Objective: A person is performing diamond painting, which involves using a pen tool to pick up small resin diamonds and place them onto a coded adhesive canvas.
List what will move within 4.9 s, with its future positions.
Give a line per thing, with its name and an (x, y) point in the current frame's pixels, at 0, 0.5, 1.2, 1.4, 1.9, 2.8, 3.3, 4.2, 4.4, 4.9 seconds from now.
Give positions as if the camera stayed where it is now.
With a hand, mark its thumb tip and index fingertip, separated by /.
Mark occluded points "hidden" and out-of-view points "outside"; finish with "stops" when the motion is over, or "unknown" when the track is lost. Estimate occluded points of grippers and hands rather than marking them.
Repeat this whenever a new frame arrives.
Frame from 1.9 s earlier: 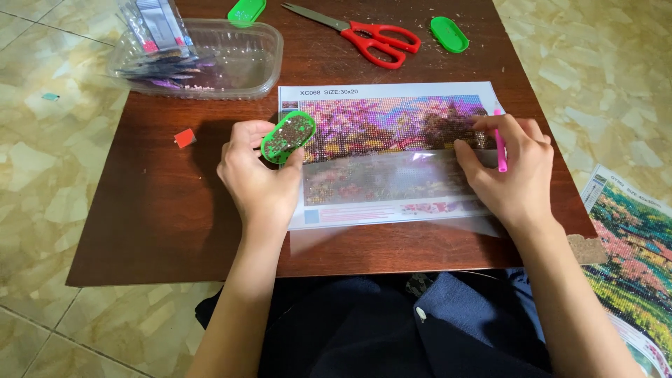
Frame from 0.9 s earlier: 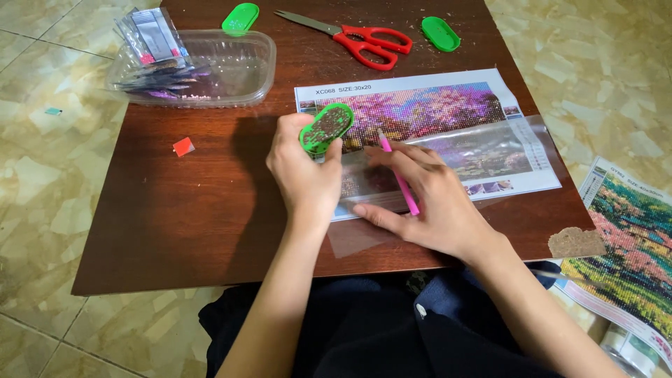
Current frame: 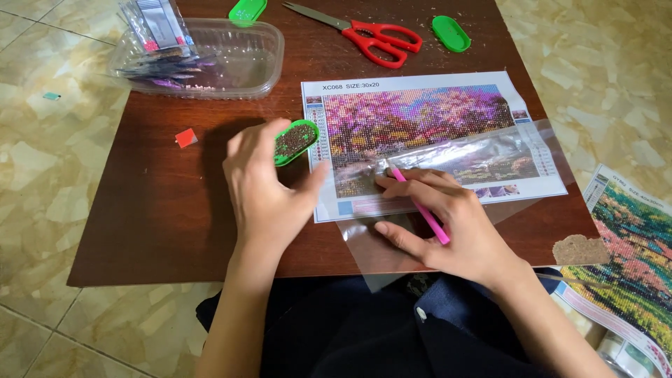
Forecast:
green tray of dark resin diamonds: (294, 142) (296, 140) (293, 141) (307, 138) (310, 140) (299, 139) (313, 142) stops
pink applicator pen: (419, 205) (441, 126) (412, 165) (414, 165) (417, 159) (414, 162) (414, 157) (355, 117) stops
left hand: (325, 163)/(290, 126) (338, 189)/(296, 124) (297, 160)/(274, 111) (307, 159)/(288, 104) (315, 161)/(293, 105) (304, 161)/(278, 108) (325, 164)/(303, 113) (328, 184)/(298, 161) (327, 182)/(308, 169) (327, 182)/(313, 170)
right hand: (381, 234)/(383, 193) (412, 113)/(402, 115) (379, 155)/(376, 159) (380, 156)/(376, 159) (388, 149)/(379, 151) (382, 156)/(376, 153) (394, 150)/(377, 144) (336, 108)/(336, 120) stops

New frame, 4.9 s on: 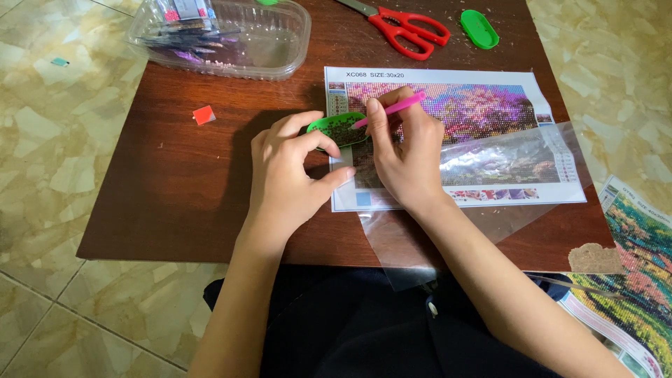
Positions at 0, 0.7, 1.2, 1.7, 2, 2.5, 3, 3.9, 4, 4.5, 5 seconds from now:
pink applicator pen: (390, 109) (425, 128) (403, 124) (400, 123) (399, 123) (389, 105) (390, 106) (403, 116) (405, 127) (399, 130) (398, 130)
right hand: (373, 98)/(370, 113) (412, 116)/(403, 130) (390, 112)/(385, 127) (386, 114)/(381, 128) (385, 112)/(380, 125) (377, 91)/(372, 104) (378, 92)/(372, 108) (389, 101)/(382, 115) (394, 115)/(387, 129) (385, 121)/(381, 133) (383, 121)/(380, 134)

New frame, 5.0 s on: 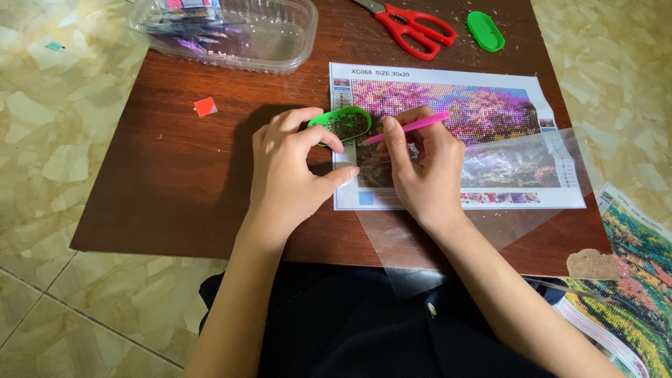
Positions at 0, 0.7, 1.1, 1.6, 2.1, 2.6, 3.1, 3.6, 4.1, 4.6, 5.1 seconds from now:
pink applicator pen: (406, 128) (408, 103) (393, 106) (391, 106) (411, 119) (407, 128) (407, 128) (397, 104) (398, 104) (409, 110) (409, 126)
right hand: (392, 118)/(387, 131) (394, 87)/(386, 99) (381, 93)/(375, 109) (376, 94)/(370, 109) (396, 106)/(390, 119) (391, 117)/(385, 132) (391, 118)/(385, 133) (383, 90)/(376, 104) (388, 89)/(379, 105) (396, 94)/(387, 109) (395, 112)/(387, 127)

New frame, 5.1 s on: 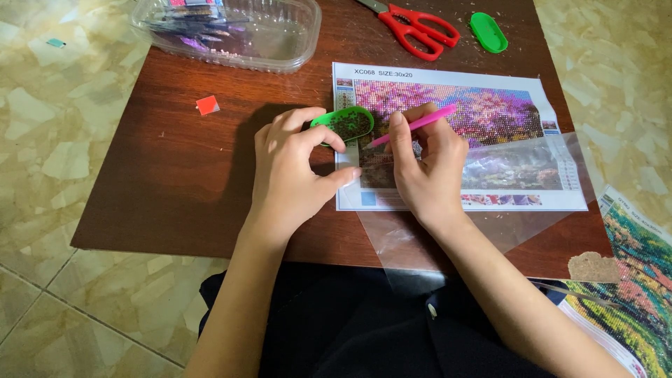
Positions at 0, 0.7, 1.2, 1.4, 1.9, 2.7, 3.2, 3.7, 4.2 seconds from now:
pink applicator pen: (412, 127) (410, 126) (399, 105) (391, 107) (399, 105) (409, 132) (411, 132) (411, 132) (405, 110)
right hand: (398, 112)/(389, 128) (395, 113)/(387, 131) (387, 91)/(378, 105) (377, 95)/(371, 109) (387, 90)/(381, 105) (394, 118)/(388, 133) (394, 118)/(386, 133) (395, 119)/(388, 136) (389, 97)/(383, 109)

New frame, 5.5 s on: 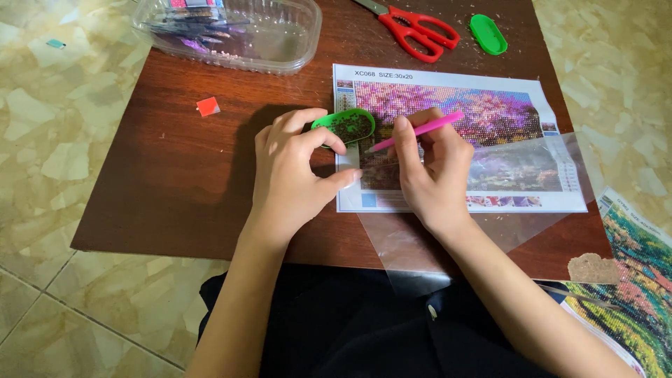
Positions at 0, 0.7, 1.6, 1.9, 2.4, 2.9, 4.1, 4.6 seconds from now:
pink applicator pen: (416, 132) (410, 133) (409, 103) (395, 102) (400, 99) (414, 135) (423, 135) (410, 138)
right hand: (402, 118)/(392, 134) (395, 120)/(387, 137) (399, 87)/(389, 100) (385, 88)/(378, 105) (387, 86)/(380, 100) (398, 123)/(389, 137) (412, 120)/(399, 133) (394, 124)/(387, 137)

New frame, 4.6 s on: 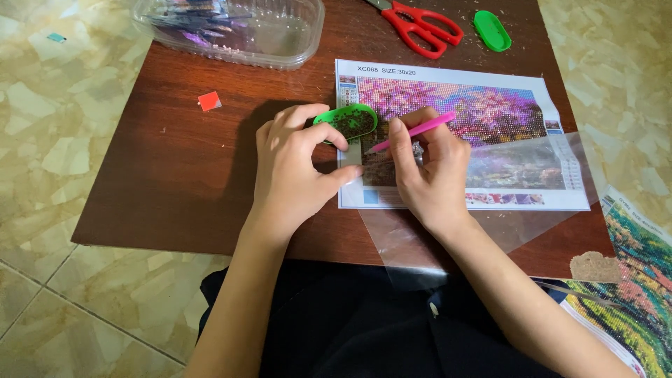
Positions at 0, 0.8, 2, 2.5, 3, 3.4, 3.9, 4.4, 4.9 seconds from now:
pink applicator pen: (413, 132) (411, 132) (414, 132) (414, 132) (451, 93) (398, 103) (398, 104) (432, 130) (414, 139)
right hand: (397, 118)/(389, 132) (396, 119)/(387, 134) (401, 117)/(391, 133) (398, 117)/(391, 131) (438, 76)/(423, 92) (379, 91)/(382, 102) (379, 92)/(380, 103) (411, 121)/(411, 130) (392, 132)/(396, 140)

